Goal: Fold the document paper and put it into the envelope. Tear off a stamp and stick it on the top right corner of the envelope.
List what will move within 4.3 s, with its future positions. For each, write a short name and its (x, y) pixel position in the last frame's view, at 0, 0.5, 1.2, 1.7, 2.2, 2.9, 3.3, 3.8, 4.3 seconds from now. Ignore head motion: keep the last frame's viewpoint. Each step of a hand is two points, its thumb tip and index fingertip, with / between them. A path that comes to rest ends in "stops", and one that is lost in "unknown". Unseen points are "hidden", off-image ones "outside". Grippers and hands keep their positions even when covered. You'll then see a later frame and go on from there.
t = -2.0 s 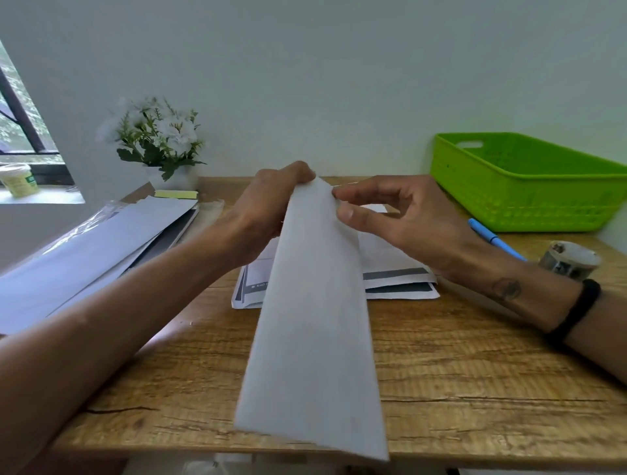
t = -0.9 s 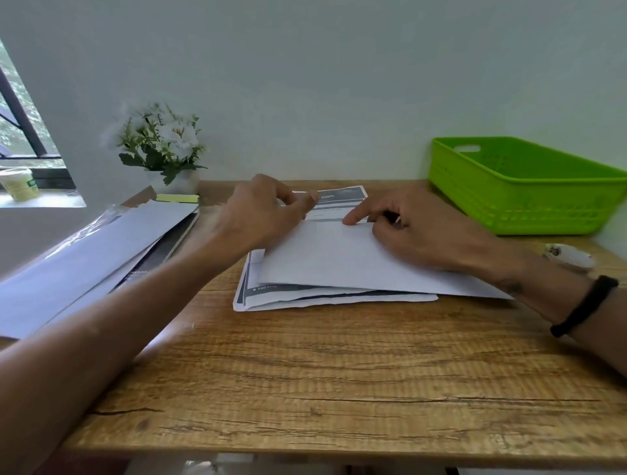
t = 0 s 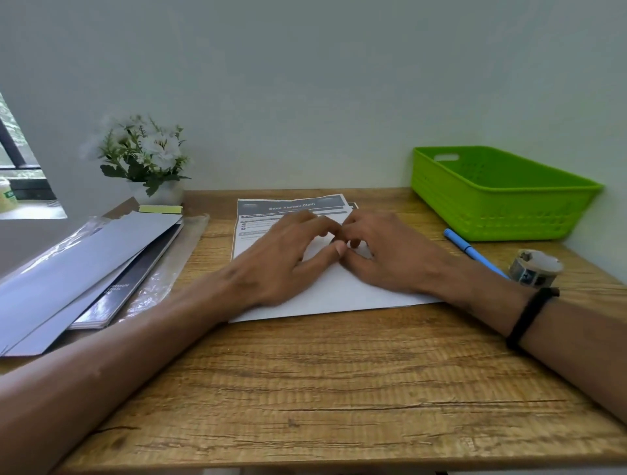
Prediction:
white envelope: (335, 289) (353, 280) (331, 275) stops
roll of stamps: (535, 268) (535, 268) (535, 263) (347, 235) (337, 213) (345, 207) (345, 209) (346, 211) (345, 216)
left hand: (339, 242)/(344, 235) (339, 256)/(345, 240) (321, 247)/(324, 243) (363, 262)/(360, 209) (349, 237)/(341, 181) (329, 213)/(329, 197) (326, 201)/(330, 207) (324, 207)/(330, 206) (322, 209)/(321, 213)
right hand: (333, 247)/(332, 253) (414, 222)/(436, 212) (531, 288)/(521, 258) (344, 242)/(358, 221) (349, 229)/(344, 217) (361, 211)/(351, 204) (363, 220)/(354, 215) (365, 225)/(354, 216) (364, 230)/(353, 222)

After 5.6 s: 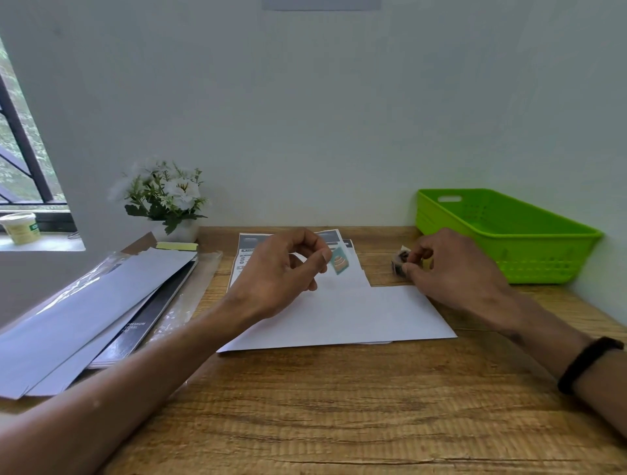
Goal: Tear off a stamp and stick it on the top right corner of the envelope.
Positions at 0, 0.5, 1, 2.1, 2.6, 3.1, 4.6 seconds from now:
white envelope: (339, 315) (339, 315) (339, 315) (351, 317) (355, 315) (385, 306) (386, 308)
teal and orange stamp: (339, 260) (347, 269) (389, 254) (420, 293) (415, 292) (410, 290) (419, 296)
left hand: (326, 248)/(326, 253) (337, 259)/(336, 260) (343, 264)/(342, 264) (384, 329)/(381, 313) (392, 325)/(389, 307) (419, 314)/(406, 278) (416, 308)/(414, 289)
right hand: (403, 263)/(409, 262) (354, 273)/(358, 252) (395, 256)/(399, 246) (424, 285)/(425, 281) (422, 286)/(422, 280) (419, 282)/(418, 279) (425, 283)/(429, 284)

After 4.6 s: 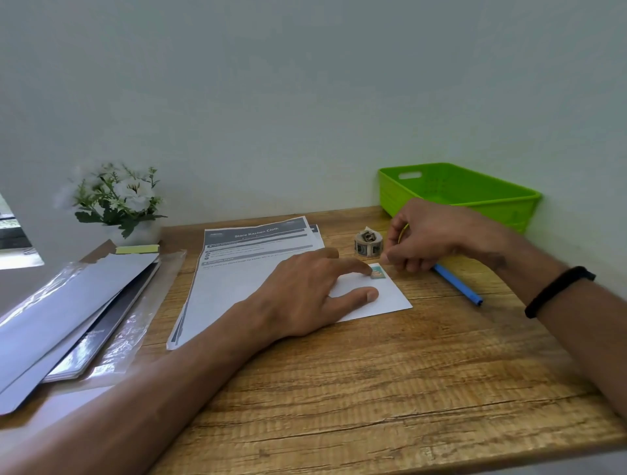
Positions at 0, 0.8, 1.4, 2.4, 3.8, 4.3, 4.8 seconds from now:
white envelope: (343, 286) (349, 288) (348, 287) (345, 288) (340, 290) (340, 291) (296, 308)
left hand: (373, 283)/(373, 266) (377, 284)/(378, 276) (377, 284)/(379, 275) (376, 286)/(378, 275) (376, 291)/(354, 287) (376, 291)/(354, 285) (320, 298)/(313, 265)
right hand: (384, 259)/(388, 259) (375, 272)/(389, 268) (373, 275)/(387, 272) (366, 264)/(382, 270) (372, 272)/(391, 272) (360, 270)/(379, 273) (360, 233)/(379, 241)

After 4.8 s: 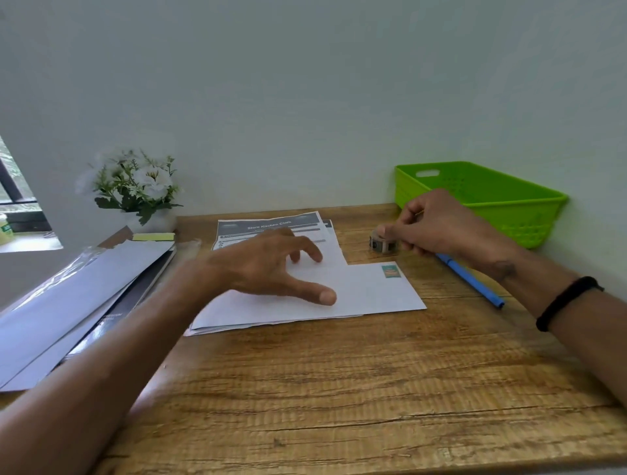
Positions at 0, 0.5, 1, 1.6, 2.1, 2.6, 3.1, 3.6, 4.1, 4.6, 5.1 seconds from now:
white envelope: (310, 302) (309, 289) (311, 284) (301, 247) (304, 220) (312, 213) (332, 186) (366, 165) (467, 135) (488, 210) (480, 205)
teal and orange stamp: (391, 271) (391, 271) (383, 231) (347, 167) (307, 114) (285, 104) (292, 78) (337, 48) (441, 21) hidden hidden
left hand: (336, 292)/(327, 259) (314, 299)/(318, 258) (304, 242)/(301, 244) (287, 205)/(286, 212) (273, 178)/(278, 183) (268, 173)/(278, 180) (315, 207)/(299, 191) (347, 228)/(338, 204) (490, 204)/(458, 181) (504, 202)/(487, 205) (453, 176)/(467, 197)
right hand: (377, 229)/(396, 238) (375, 216)/(394, 228) (385, 193)/(400, 211) (381, 170)/(380, 200) (336, 213)/(341, 247) (318, 274)/(313, 272) (350, 244)/(346, 234) (389, 227)/(383, 215) (554, 191)/(559, 173) (577, 209)/(574, 204) (577, 191)/(570, 182)

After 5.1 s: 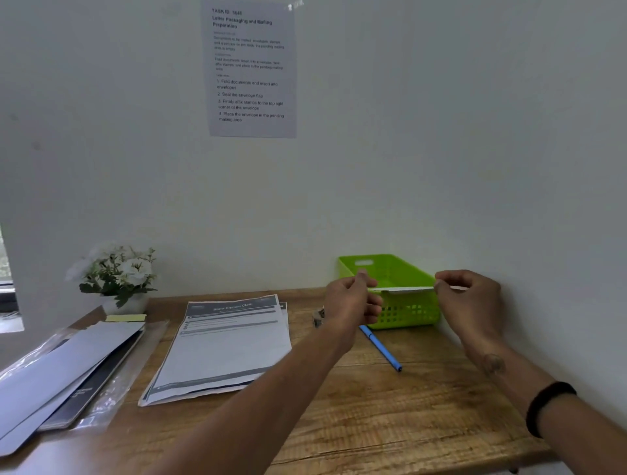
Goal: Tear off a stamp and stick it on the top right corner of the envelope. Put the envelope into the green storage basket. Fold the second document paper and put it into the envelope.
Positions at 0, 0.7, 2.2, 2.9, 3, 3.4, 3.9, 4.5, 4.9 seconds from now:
white envelope: (402, 289) (386, 288) stops
printed document sheet with gray header: (227, 343) (227, 343) (226, 340) (226, 341) (231, 341) (232, 331) (235, 346) (240, 349) (236, 351)
left hand: (362, 272)/(374, 286) (197, 297)/(191, 297) (205, 310)/(190, 304) (194, 305)/(191, 293) (195, 299)/(196, 296) (194, 284)/(197, 284) (218, 296)/(220, 303) (223, 307)/(226, 309) (209, 307)/(216, 303)
right hand: (438, 284)/(433, 278) (298, 344)/(297, 339) (272, 331)/(280, 314) (279, 318)/(283, 307) (282, 313)/(287, 299) (289, 283)/(298, 278) (287, 299)/(288, 299) (294, 301)/(294, 291) (298, 309)/(289, 298)

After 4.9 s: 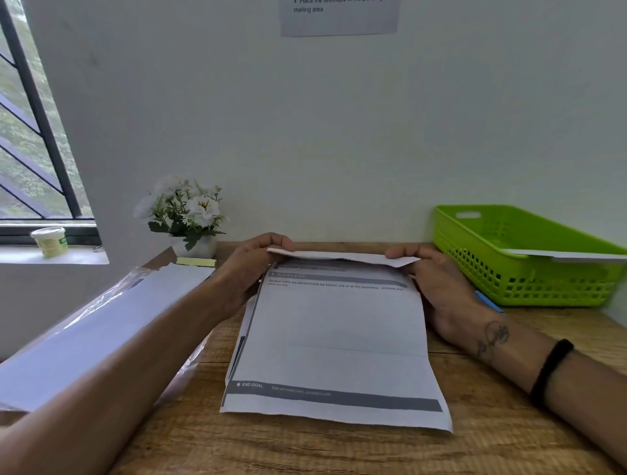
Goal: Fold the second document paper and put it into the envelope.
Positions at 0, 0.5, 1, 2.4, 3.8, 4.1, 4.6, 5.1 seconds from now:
printed document sheet with gray header: (338, 328) (327, 331) (339, 330) (325, 297) (335, 269) (332, 265) (354, 266) (339, 258)
left hand: (285, 259)/(295, 254) (290, 231)/(289, 253) (297, 246)/(292, 252) (289, 246)/(290, 250) (289, 265)/(291, 247) (291, 249)/(286, 217) (347, 260)/(343, 258) (286, 232)/(287, 236)
right hand: (394, 270)/(386, 255) (378, 264)/(382, 257) (384, 263)/(389, 255) (384, 279)/(370, 260) (404, 265)/(382, 258) (382, 249)/(382, 239) (366, 264)/(361, 257) (390, 240)/(389, 241)

